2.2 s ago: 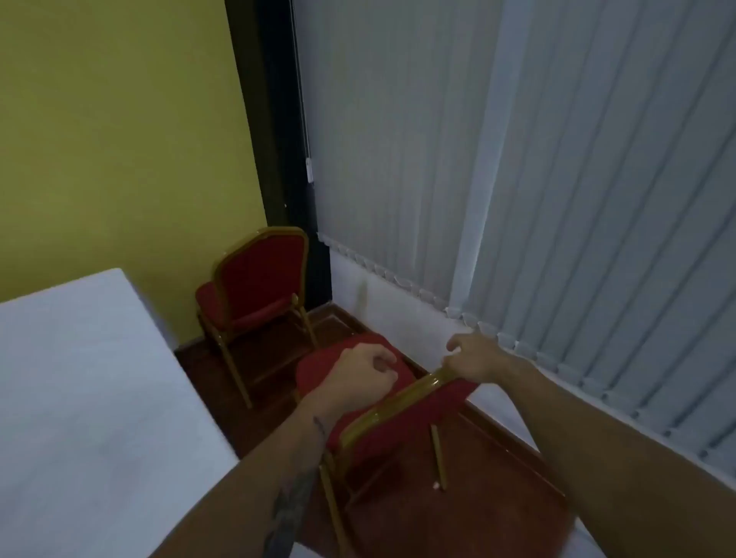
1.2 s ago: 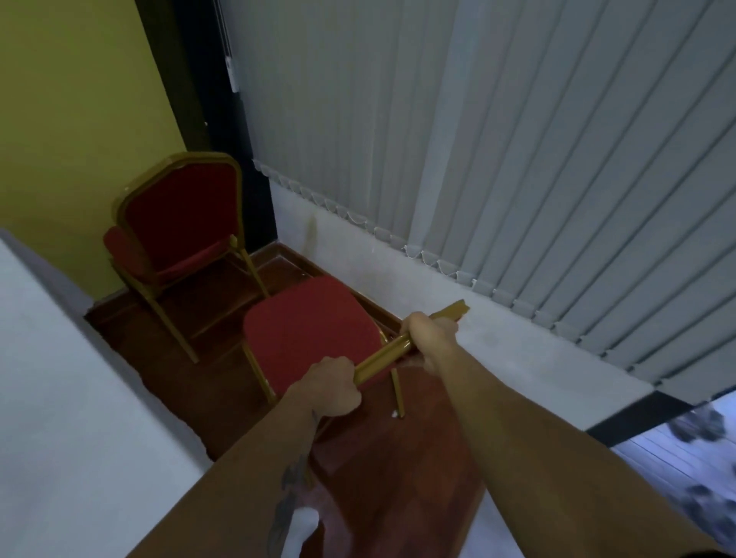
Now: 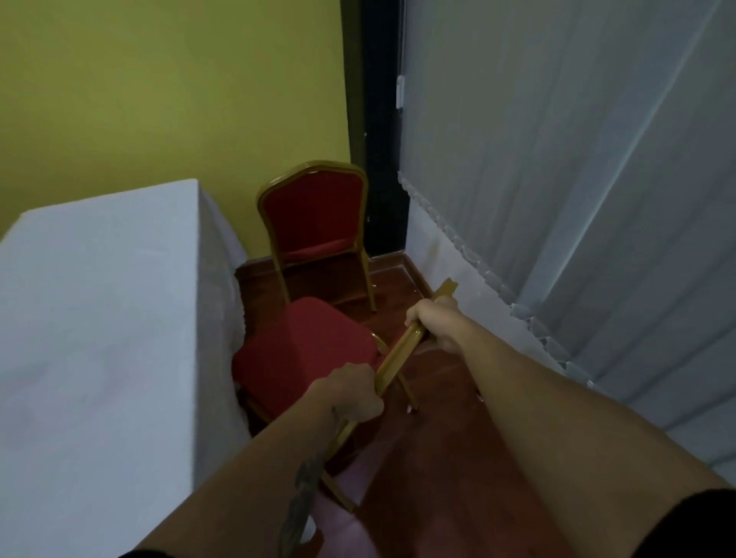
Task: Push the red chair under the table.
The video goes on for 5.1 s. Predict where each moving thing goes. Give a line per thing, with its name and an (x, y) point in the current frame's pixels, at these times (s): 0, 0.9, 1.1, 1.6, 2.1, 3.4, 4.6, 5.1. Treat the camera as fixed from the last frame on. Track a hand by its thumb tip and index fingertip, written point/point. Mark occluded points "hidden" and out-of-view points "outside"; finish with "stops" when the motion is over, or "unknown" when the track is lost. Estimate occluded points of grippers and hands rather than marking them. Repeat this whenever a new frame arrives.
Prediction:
red chair with gold frame: (333, 374) (332, 356) (335, 370) (333, 396) (321, 389) (280, 377) hidden (249, 343)
left hand: (376, 405)/(371, 392) (379, 378)/(371, 373) (411, 380)/(399, 376) (448, 388)/(421, 383) (435, 358)/(409, 360) (318, 295)/(299, 304) (296, 184)/(295, 187) (314, 191)/(311, 192)
right hand: (408, 324)/(416, 311) (397, 307)/(408, 289) (412, 307)/(419, 289) (414, 309)/(407, 299) (398, 289)/(393, 283) (289, 258)/(296, 266) (334, 176)/(326, 182) (350, 176)/(341, 188)

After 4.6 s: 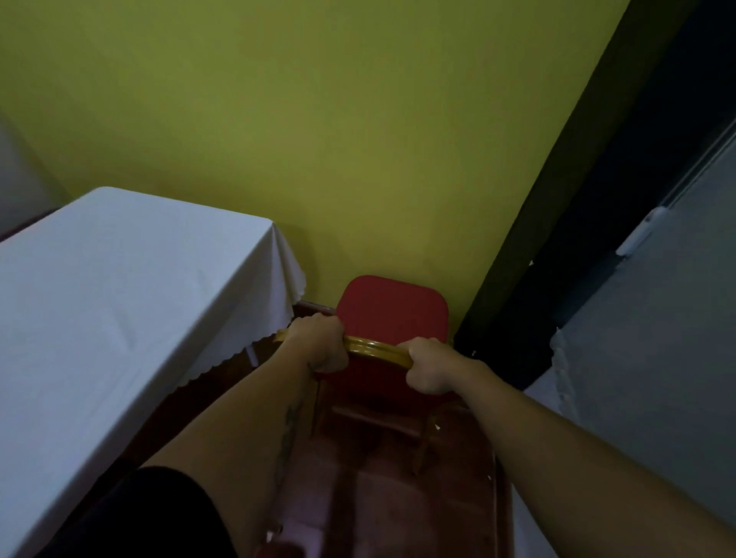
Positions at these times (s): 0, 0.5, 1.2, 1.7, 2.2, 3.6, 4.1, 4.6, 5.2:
red chair with gold frame: (385, 345) (383, 373) (375, 415) (358, 434) (342, 474) (290, 407) (253, 389) (244, 384) (261, 387)
left hand: (337, 357)/(337, 353) (348, 406)/(343, 402) (405, 502)/(394, 467) (373, 508)/(370, 486) (410, 553)/(400, 524) (355, 424)/(344, 392) (301, 413)/(295, 378) (293, 403)/(286, 369) (288, 402)/(286, 385)
right hand: (413, 375)/(393, 374) (440, 405)/(410, 414) (493, 436)/(474, 397) (434, 422)/(440, 421) (463, 449)/(472, 454) (357, 334)/(362, 333) (317, 323)/(318, 321) (310, 315)/(310, 313) (302, 311)/(309, 313)

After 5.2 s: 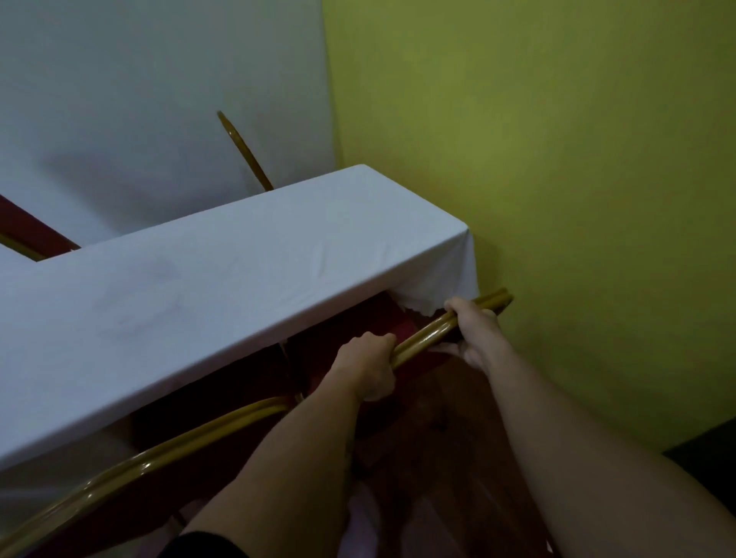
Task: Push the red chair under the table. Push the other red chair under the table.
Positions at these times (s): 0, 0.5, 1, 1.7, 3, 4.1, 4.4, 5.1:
red chair with gold frame: (374, 343) (377, 364) (372, 336) stops
red chair with white legs: (32, 234) (32, 234) (32, 234) (32, 234) (25, 217) (96, 226) (111, 224) (123, 222)
left hand: (388, 371)/(395, 357) (271, 388)/(294, 368) outside outside outside outside (12, 174)/(20, 177) (22, 159)/(33, 161)
right hand: (442, 304)/(450, 312) (396, 331)/(424, 309) outside outside outside outside (8, 203)/(14, 202) (22, 198)/(44, 196)

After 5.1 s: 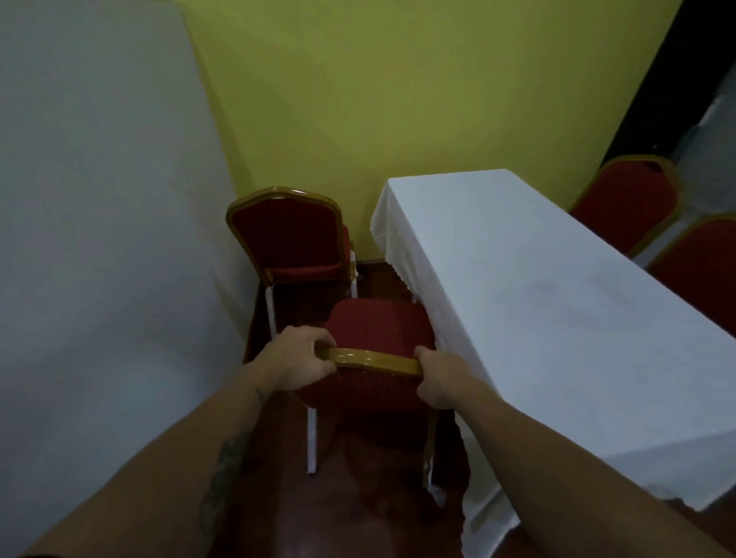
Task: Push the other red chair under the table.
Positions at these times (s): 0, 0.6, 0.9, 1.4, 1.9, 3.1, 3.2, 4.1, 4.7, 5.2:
red chair with white legs: (370, 362) (377, 376) (375, 377) (381, 382) (381, 385) (378, 364) (374, 357) (359, 319) stops
left hand: (334, 363)/(338, 352) (346, 366)/(309, 347) (323, 358)/(294, 326) (317, 334)/(279, 295) (311, 326)/(275, 302) (319, 281)/(301, 263) (320, 274)/(303, 256) (277, 204)/(281, 205) (263, 197)/(273, 192) (267, 201)/(273, 206)
right hand: (422, 386)/(416, 363) (405, 414)/(409, 382) (367, 418)/(374, 398) (344, 412)/(359, 393) (328, 408)/(344, 389) (313, 351)/(334, 335) (312, 343)/(335, 326) (327, 217)/(334, 212) (301, 199)/(307, 182) (308, 207)/(312, 197)

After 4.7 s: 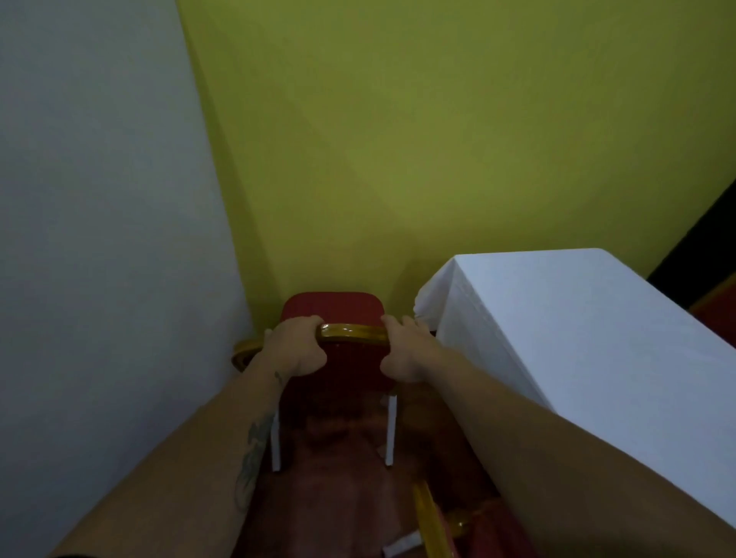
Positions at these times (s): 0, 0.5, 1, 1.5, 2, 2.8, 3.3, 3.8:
red chair with white legs: (336, 345) (333, 346) (362, 357) (385, 372) (387, 393) (416, 389) (420, 373) (418, 382)
left hand: (314, 355)/(325, 330) (312, 345)/(321, 347) (291, 353)/(313, 341) (343, 350)/(302, 343) (304, 348)/(279, 331) (365, 325)/(355, 309) (376, 301)/(359, 290) (381, 322)/(372, 321)
right hand: (385, 361)/(387, 313) (381, 351)/(386, 329) (359, 382)/(363, 366) (358, 395)/(379, 383) (304, 406)/(327, 388) (351, 376)/(367, 359) (364, 354)/(376, 345) (362, 376)/(373, 349)

